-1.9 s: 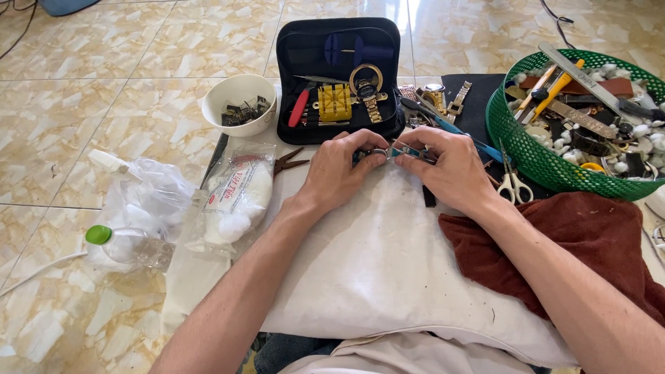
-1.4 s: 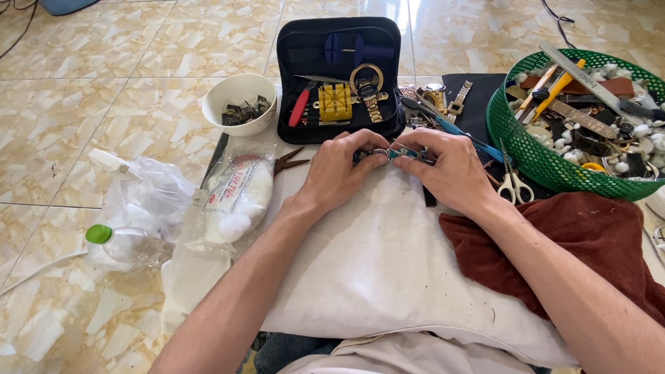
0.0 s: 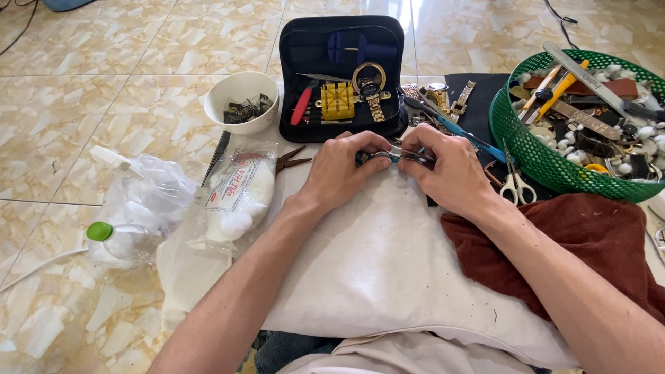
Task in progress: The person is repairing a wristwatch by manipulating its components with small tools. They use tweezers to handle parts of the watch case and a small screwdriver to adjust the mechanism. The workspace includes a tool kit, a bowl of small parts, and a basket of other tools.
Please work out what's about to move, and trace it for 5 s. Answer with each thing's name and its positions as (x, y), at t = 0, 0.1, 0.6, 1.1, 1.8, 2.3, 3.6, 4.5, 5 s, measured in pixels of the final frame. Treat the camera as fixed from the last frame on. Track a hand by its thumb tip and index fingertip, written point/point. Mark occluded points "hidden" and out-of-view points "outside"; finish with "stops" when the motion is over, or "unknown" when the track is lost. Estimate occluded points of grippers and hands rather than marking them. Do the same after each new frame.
right hand: (403, 163)/(402, 151) (403, 164)/(401, 153) (412, 153)/(413, 141) (405, 156)/(399, 148) (406, 155)/(401, 151) (406, 155)/(398, 154) (403, 156)/(400, 151) stops

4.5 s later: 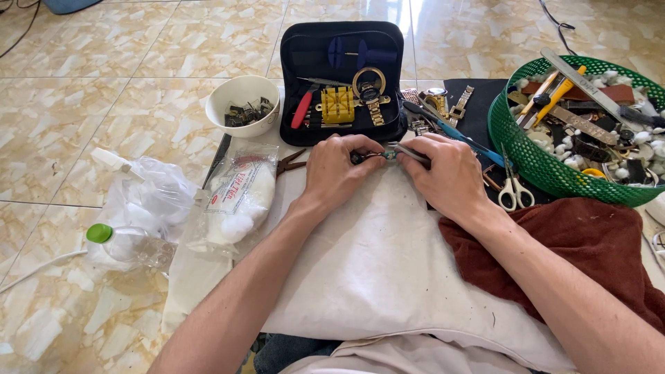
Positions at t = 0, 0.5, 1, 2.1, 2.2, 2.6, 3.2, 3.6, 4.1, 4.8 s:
teal wristwatch: (388, 154) (387, 155) (385, 155) (386, 153) (385, 153) (383, 150) (383, 144) (380, 136) (380, 128) (370, 139)
metal tweezers: (412, 154) (412, 152) (408, 155) (410, 151) (411, 150) (415, 144) (419, 140) (425, 147) (423, 146) (420, 153)
left hand: (381, 162)/(381, 151) (381, 161)/(381, 150) (381, 162)/(380, 150) (383, 164)/(381, 149) (384, 163)/(381, 148) (392, 156)/(390, 138) (389, 148)/(380, 158) (371, 119)/(376, 155) (384, 148)/(382, 120) (367, 127)/(372, 127)
right hand: (404, 155)/(399, 148) (401, 155)/(399, 150) (397, 158)/(394, 154) (400, 155)/(397, 154) (401, 154)/(398, 153) (403, 151)/(402, 146) (405, 146)/(404, 145) (408, 141)/(417, 138) (410, 145)/(403, 137) (404, 153)/(405, 156)

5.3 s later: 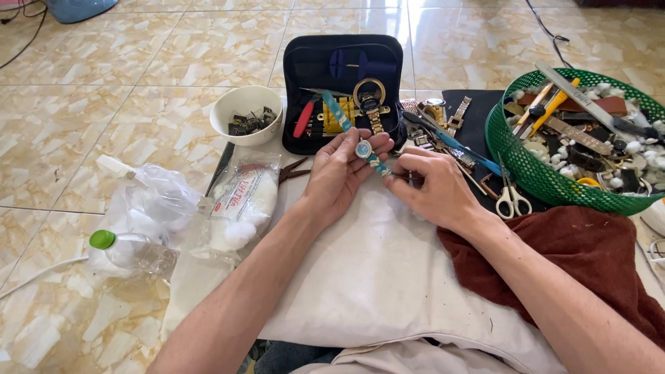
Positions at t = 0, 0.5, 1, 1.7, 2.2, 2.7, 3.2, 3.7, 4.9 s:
teal wristwatch: (364, 150) (363, 149) (366, 156) (376, 143) (323, 128) (312, 126) (321, 112) (317, 130) (317, 130)
metal tweezers: (409, 176) (410, 174) (400, 173) (412, 167) (398, 167) (390, 164) (448, 141) hidden hidden
round silver watch case: (407, 144) (407, 144) (407, 144) (407, 144) (407, 144) (407, 144) (407, 144) (407, 144) (404, 166)
silver metal watch bracelet: (421, 138) (421, 138) (421, 138) (421, 138) (421, 138) (421, 138) (421, 138) (426, 145) (422, 165)
left hand: (350, 127)/(366, 129) (349, 129)/(363, 135) (358, 128)/(371, 126) (371, 132)/(373, 137) (335, 144)/(311, 110) (323, 140)/(304, 107) (316, 148)/(321, 124) (382, 160)/(394, 154) (367, 151)/(362, 138)
right hand: (387, 183)/(397, 184) (392, 184)/(404, 192) (381, 179)/(389, 179) (393, 170)/(396, 172) (407, 183)/(395, 163) (397, 174)/(386, 160) (439, 143)/(432, 137) (424, 150)/(422, 137) (403, 183)/(418, 162)

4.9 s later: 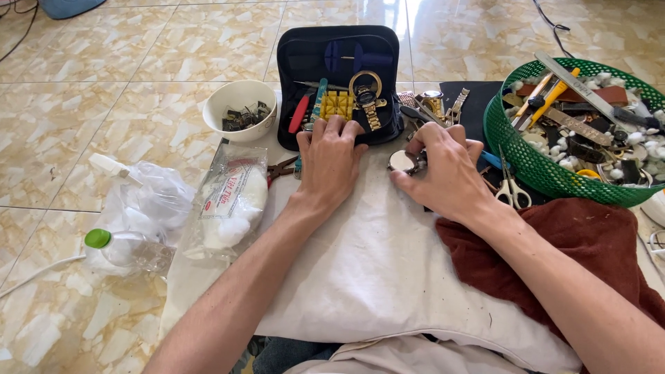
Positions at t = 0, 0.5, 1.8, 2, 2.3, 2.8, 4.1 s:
round silver watch case: (402, 161) (384, 175) stops
silver metal watch bracelet: (421, 160) (433, 149) (423, 155) (418, 157) (420, 154) (407, 164) (429, 174)
left hand: (365, 145)/(359, 132) (369, 147)/(372, 135) (397, 170)/(398, 140) (392, 153)/(393, 151) (391, 149)/(387, 159) (396, 157)/(391, 162) (394, 166)/(395, 162)
right hand: (401, 178)/(417, 156) (416, 151)/(422, 138) (438, 127)/(439, 130) (436, 131)/(436, 133) (438, 140)/(432, 138) (404, 156)/(398, 150) (433, 145)/(428, 141)

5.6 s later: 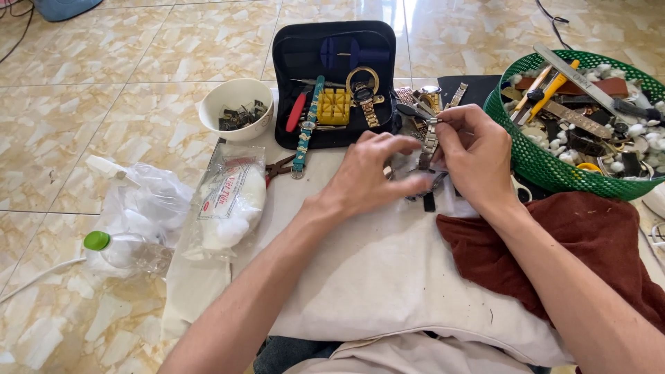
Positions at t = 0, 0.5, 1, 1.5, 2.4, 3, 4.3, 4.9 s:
round silver watch case: (384, 171) (384, 171) (380, 172) (374, 173) (364, 158) (381, 158) (354, 156) (394, 168)
silver metal watch bracelet: (429, 149) (418, 165) (443, 139) (423, 151) (419, 143) hidden hidden hidden
small black rectangular block: (429, 202) (429, 202) (429, 202) (429, 202) (431, 198) (391, 157) (363, 159) (403, 172)
left hand: (428, 183)/(420, 148) (403, 161)/(401, 164) (396, 187)/(384, 154) (399, 196)/(380, 153) (378, 153)/(384, 134) (381, 171)/(384, 144) (354, 180)/(358, 141) (399, 192)/(396, 152)
right hand: (443, 130)/(437, 121) (416, 157)/(408, 145) (441, 131)/(437, 120) (414, 157)/(403, 151) (433, 212)/(429, 203) (392, 156)/(388, 140) (366, 159)/(362, 146) (408, 173)/(403, 159)

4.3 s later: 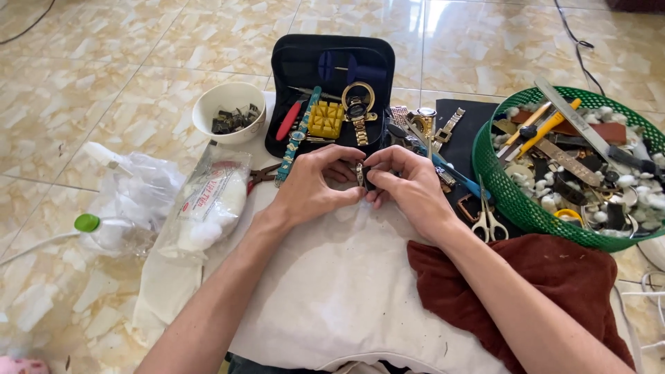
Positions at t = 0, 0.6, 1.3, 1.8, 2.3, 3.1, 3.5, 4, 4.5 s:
round silver watch case: (359, 175) (398, 188) (373, 177) (350, 161) (362, 156) (380, 160) (381, 157) (380, 165) (379, 166)
small black rectangular block: (368, 177) (406, 190) (381, 179) (357, 163) (370, 157) (389, 161) (391, 161) (388, 165) (386, 167)
left hand: (358, 196)/(362, 158) (402, 209)/(400, 170) (377, 197)/(373, 159) (353, 181)/(355, 145) (366, 174)/(364, 137) (381, 182)/(380, 143) (384, 179)/(382, 138) (386, 189)/(384, 149) (386, 189)/(381, 151)
right hand: (370, 175)/(366, 162) (410, 189)/(405, 175) (383, 177)/(376, 163) (361, 161)/(354, 149) (369, 151)/(364, 140) (391, 155)/(388, 144) (391, 158)/(388, 146) (388, 160)/(386, 148) (383, 163)/(384, 151)

